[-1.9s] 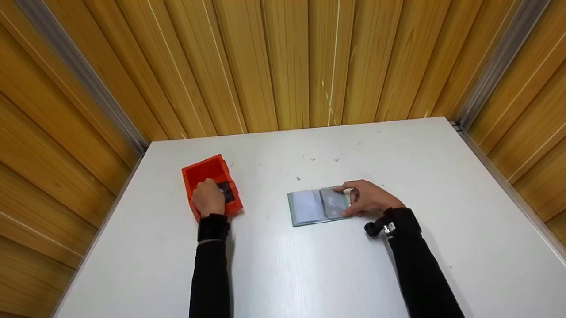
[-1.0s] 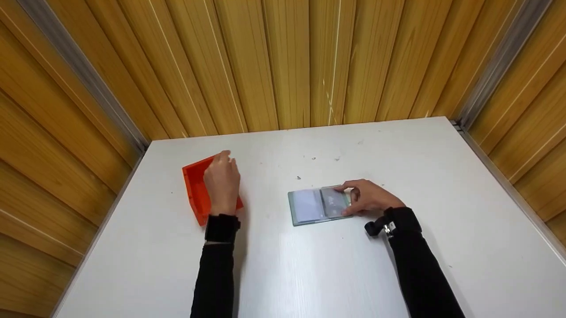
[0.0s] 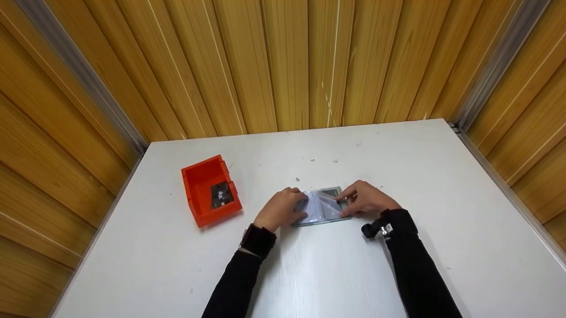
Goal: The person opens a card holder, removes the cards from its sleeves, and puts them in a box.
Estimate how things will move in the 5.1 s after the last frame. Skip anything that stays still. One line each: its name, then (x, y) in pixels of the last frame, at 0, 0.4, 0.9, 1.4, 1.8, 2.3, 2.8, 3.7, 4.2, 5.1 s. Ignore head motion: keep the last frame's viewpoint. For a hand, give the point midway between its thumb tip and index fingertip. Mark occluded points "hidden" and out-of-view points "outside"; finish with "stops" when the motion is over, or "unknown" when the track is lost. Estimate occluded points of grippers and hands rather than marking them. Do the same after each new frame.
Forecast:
black VIP card: hidden hidden (330, 204) (330, 204) (330, 204) (331, 204) (331, 204) (322, 204) (306, 203) (259, 167)
left hand: (312, 211) (311, 200) (314, 200) (313, 212) (326, 211) (328, 202) (329, 206) (319, 209) (302, 207) (258, 174)
right hand: (341, 212) (337, 210) (319, 214) (335, 209) (342, 207) stops

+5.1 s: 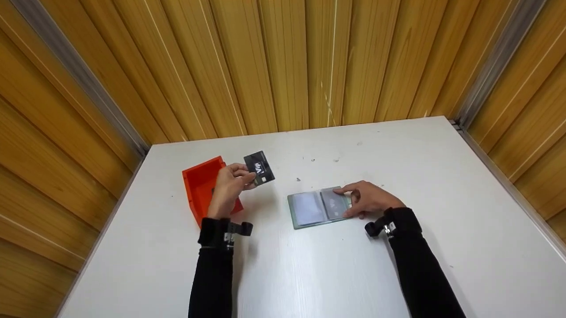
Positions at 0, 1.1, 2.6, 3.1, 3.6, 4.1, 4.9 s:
black VIP card: (259, 168) (210, 176) (225, 193) (221, 196) stops
left hand: (258, 175) (209, 182) (218, 191) (256, 168) (313, 210) (313, 211) (315, 199)
right hand: (343, 208) (343, 208) (343, 207) (343, 207) (343, 207) (345, 214) (319, 214)

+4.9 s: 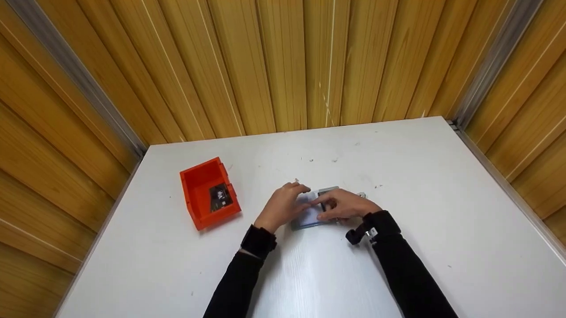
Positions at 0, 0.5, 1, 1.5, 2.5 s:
left hand: (314, 199) (314, 212) (329, 202) (326, 204) (321, 209)
right hand: (318, 215) (338, 208) stops

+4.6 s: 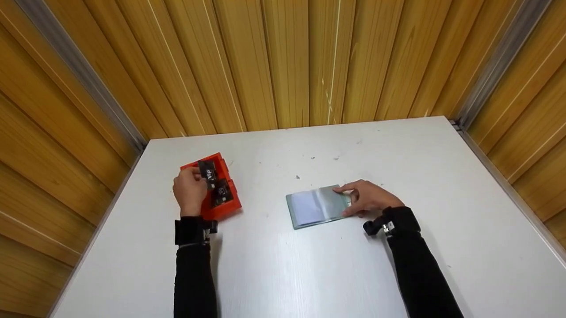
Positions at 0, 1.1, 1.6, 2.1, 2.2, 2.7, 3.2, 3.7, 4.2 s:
black VIP card: (209, 174) (224, 190) stops
left hand: (205, 177) (220, 189) (296, 188) (315, 209) (315, 208) (317, 196) (313, 207) (327, 200) (327, 209)
right hand: (342, 206) (342, 206) (342, 206) (344, 213) (345, 213) (323, 215) (343, 206) stops

